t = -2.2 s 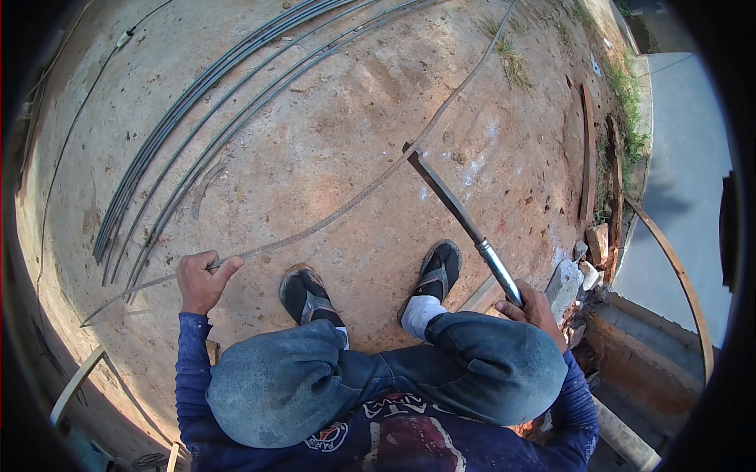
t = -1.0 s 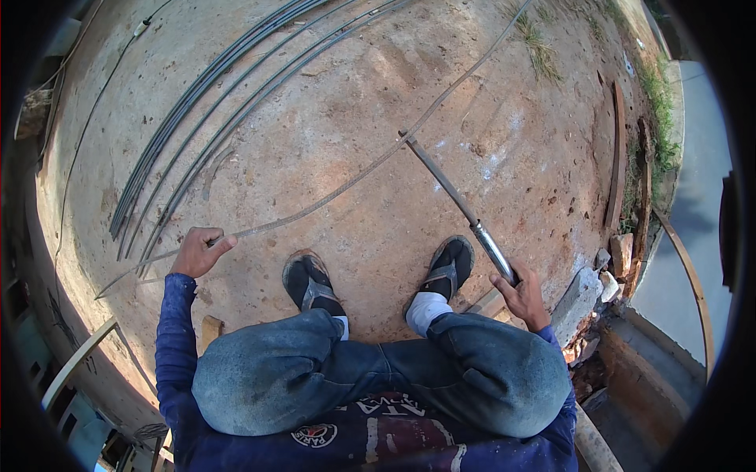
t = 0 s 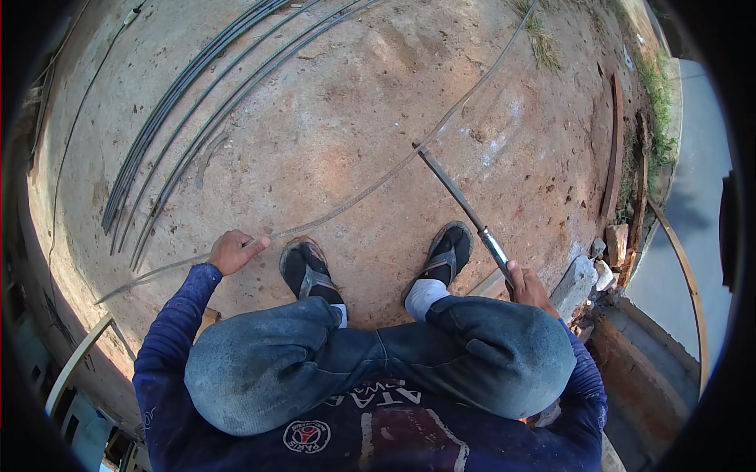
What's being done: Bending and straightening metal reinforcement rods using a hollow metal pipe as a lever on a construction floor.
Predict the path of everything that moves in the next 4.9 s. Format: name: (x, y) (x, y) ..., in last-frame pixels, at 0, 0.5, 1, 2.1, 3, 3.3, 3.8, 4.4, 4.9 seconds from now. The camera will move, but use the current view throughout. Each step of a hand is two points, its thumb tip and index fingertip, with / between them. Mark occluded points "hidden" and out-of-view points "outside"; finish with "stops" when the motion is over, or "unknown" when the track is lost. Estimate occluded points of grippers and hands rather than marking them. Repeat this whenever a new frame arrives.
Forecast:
long ribbed steel rebar rod: (390, 173) (393, 173) (394, 179) (396, 159) (430, 144) (429, 149) (417, 145) (415, 144) (410, 145)
metal pipe lever with hooked bending bar: (484, 234) (487, 229) (489, 229) (492, 223) (502, 204) (504, 207) (493, 227) (489, 229) (481, 223)
left hand: (266, 241)/(239, 255) (271, 236)/(243, 252) (282, 237)/(258, 251) (273, 221)/(250, 240) (310, 183)/(282, 196) (315, 185)/(289, 200) (305, 186)/(286, 195) (300, 184)/(282, 195) (298, 184)/(280, 193)
right hand: (512, 261)/(514, 293) (508, 261)/(515, 290) (507, 260)/(525, 285) (508, 252)/(514, 284) (509, 253)/(519, 260) (514, 258)/(524, 263) (506, 276)/(514, 273) (503, 281)/(513, 280) (493, 277)/(501, 270)

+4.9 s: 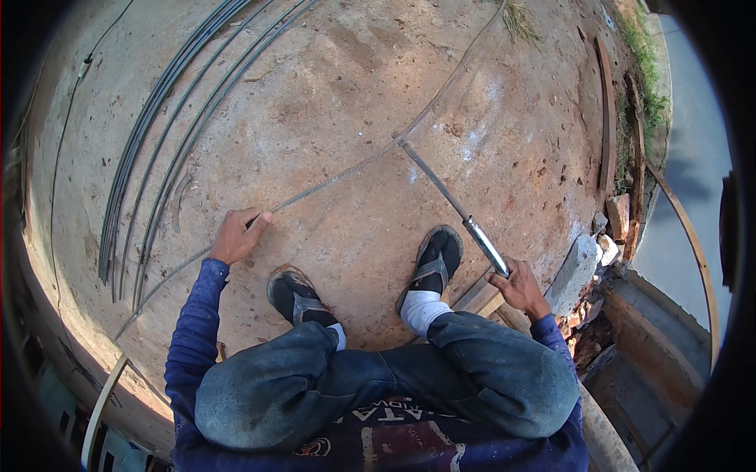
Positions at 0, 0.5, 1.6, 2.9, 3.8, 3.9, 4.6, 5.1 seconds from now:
long ribbed steel rebar rod: (380, 152) (366, 152) (386, 152) (410, 155) (375, 137) (377, 134) (360, 135) (360, 135)
metal pipe lever with hooked bending bar: (469, 222) (462, 220) (479, 225) (497, 234) (513, 189) (518, 184) (436, 138) (366, 124)
left hand: (269, 215)/(255, 226) (240, 220)/(226, 237) (256, 232)/(239, 250) (330, 213)/(319, 218) (347, 161)/(324, 162) (347, 157)/(320, 159) (467, 164)/(473, 183) (405, 169)/(402, 176)
right hand: (487, 279)/(496, 268) (481, 278)/(488, 266) (509, 265)/(513, 297) (548, 294)/(546, 313) (621, 326)/(606, 350) (622, 323)/(610, 348) (544, 318)/(538, 347) (347, 292)/(363, 325)

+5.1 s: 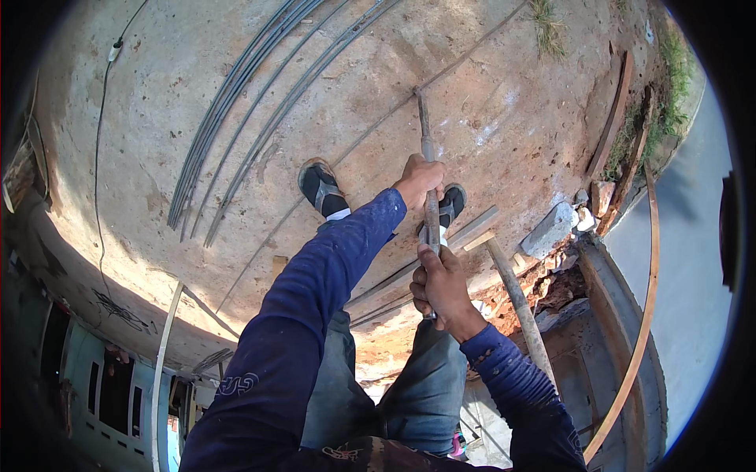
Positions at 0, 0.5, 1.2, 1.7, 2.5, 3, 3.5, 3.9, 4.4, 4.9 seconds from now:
long ribbed steel rebar rod: (402, 104) (402, 104) (433, 72) (437, 77) (443, 66) (443, 66) (443, 66) (460, 48) (495, 68) (482, 76)
metal pipe lever with hooked bending bar: (428, 151) (437, 148) (503, 111) (497, 91) (476, 107) (468, 114) (519, 127) (521, 130) (569, 121) (561, 114)
left hand: (443, 167)/(441, 172) (441, 156)/(438, 178) (404, 100)/(399, 95) (405, 108)/(394, 103) (498, 120)/(496, 132) (485, 127)/(480, 134) (421, 111)/(410, 100) (416, 81)/(410, 66) (433, 110)/(431, 100) (421, 115)/(418, 114)
right hand: (421, 246)/(425, 257) (474, 236)/(471, 249) (564, 213)/(556, 217) (578, 177)/(563, 183) (485, 210)/(486, 218) (449, 211)/(455, 217) (547, 208)/(553, 214) (543, 233)/(547, 236) (591, 219)/(587, 221) (598, 206)/(593, 204)

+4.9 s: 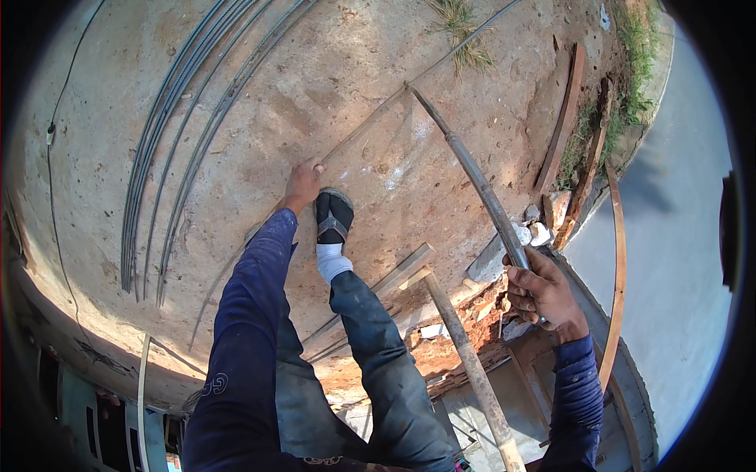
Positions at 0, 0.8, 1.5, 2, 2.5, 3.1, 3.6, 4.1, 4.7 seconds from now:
long ribbed steel rebar rod: (376, 114) (371, 124) (355, 145) (357, 148) (355, 144) (356, 146) (353, 147) (353, 145) (328, 153)
metal pipe lever with hooked bending bar: (463, 156) (459, 166) (450, 175) (446, 190) (432, 192) (440, 193) (408, 223) (406, 216) (384, 219)
left hand: (321, 166)/(320, 164) (321, 172)/(318, 166) (317, 188)/(310, 180) (312, 196)/(307, 190) (304, 193)/(301, 190) (299, 198)/(296, 194) (303, 196)/(300, 192) (300, 194)/(298, 190) (340, 218)/(335, 217)
right hand: (513, 270)/(508, 265) (511, 289)/(509, 279) (531, 289)/(520, 281) (504, 322)/(500, 306) (488, 322)/(487, 305) (517, 324)/(511, 302) (467, 355)/(466, 337) (464, 352)/(462, 334) (418, 348)/(421, 339)

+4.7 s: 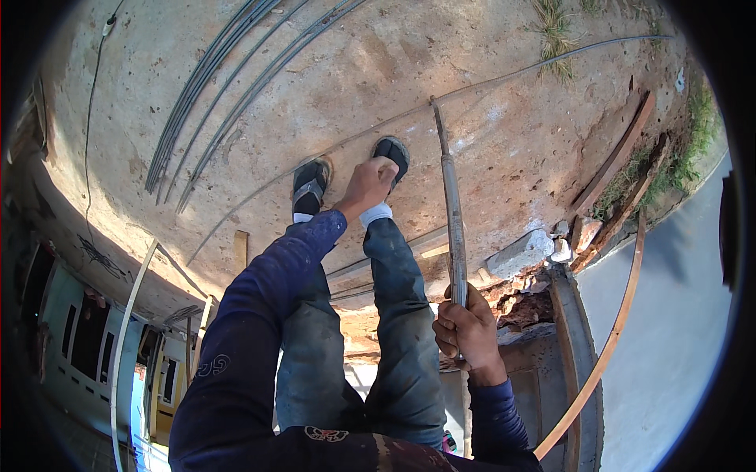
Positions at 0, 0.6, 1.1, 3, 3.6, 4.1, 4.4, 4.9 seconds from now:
long ribbed steel rebar rod: (416, 110) (416, 110) (416, 110) (400, 108) (361, 80) (355, 101) stops
metal pipe lever with hooked bending bar: (450, 177) (416, 156) (395, 154) (438, 203) (478, 219) (469, 215) stops
left hand: (396, 168)/(390, 165) (444, 169)/(433, 185) (416, 178)/(402, 185) (356, 130)/(350, 122) (367, 119)/(360, 94) (280, 193)/(275, 185) (288, 212)/(286, 206) (262, 164)/(254, 155)
right hand: (446, 307)/(451, 300) (392, 275)/(399, 274) (345, 267)/(353, 268) (474, 337)/(458, 316) (464, 307)/(469, 305) (458, 294)/(462, 290) (457, 295)/(465, 292) (446, 302)/(454, 300)

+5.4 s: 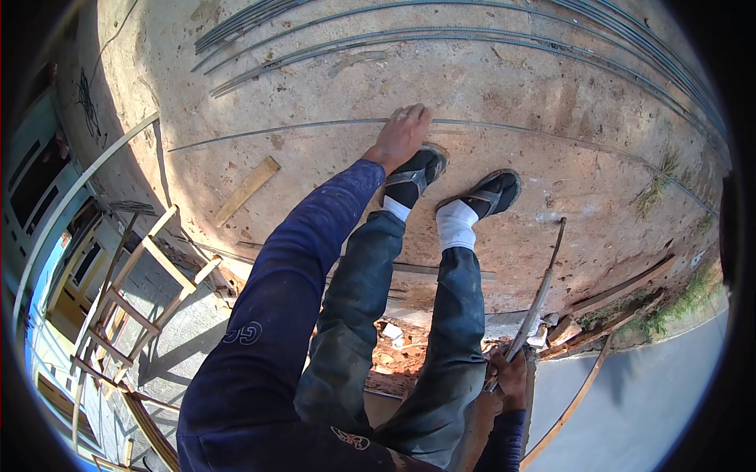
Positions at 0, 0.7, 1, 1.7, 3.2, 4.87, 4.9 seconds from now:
long ribbed steel rebar rod: (496, 125) (496, 125) (522, 119) (504, 171) (490, 164) (495, 178) (496, 176)
metal pipe lever with hooked bending bar: (546, 282) (540, 276) (534, 270) (462, 307) (475, 290) (508, 291) (512, 290)
left hand: (425, 127)/(430, 116) (348, 132)/(347, 110) (341, 117)/(347, 104) (349, 176)/(344, 176) (340, 168)/(336, 167) (357, 185)/(354, 184) (358, 185)/(354, 183)
right hand: (494, 349)/(499, 355) (492, 339)/(492, 346) (473, 339)/(476, 341) (415, 415)/(414, 417) (445, 418)/(454, 399) (490, 428)/(503, 411) (496, 427)/(509, 410)

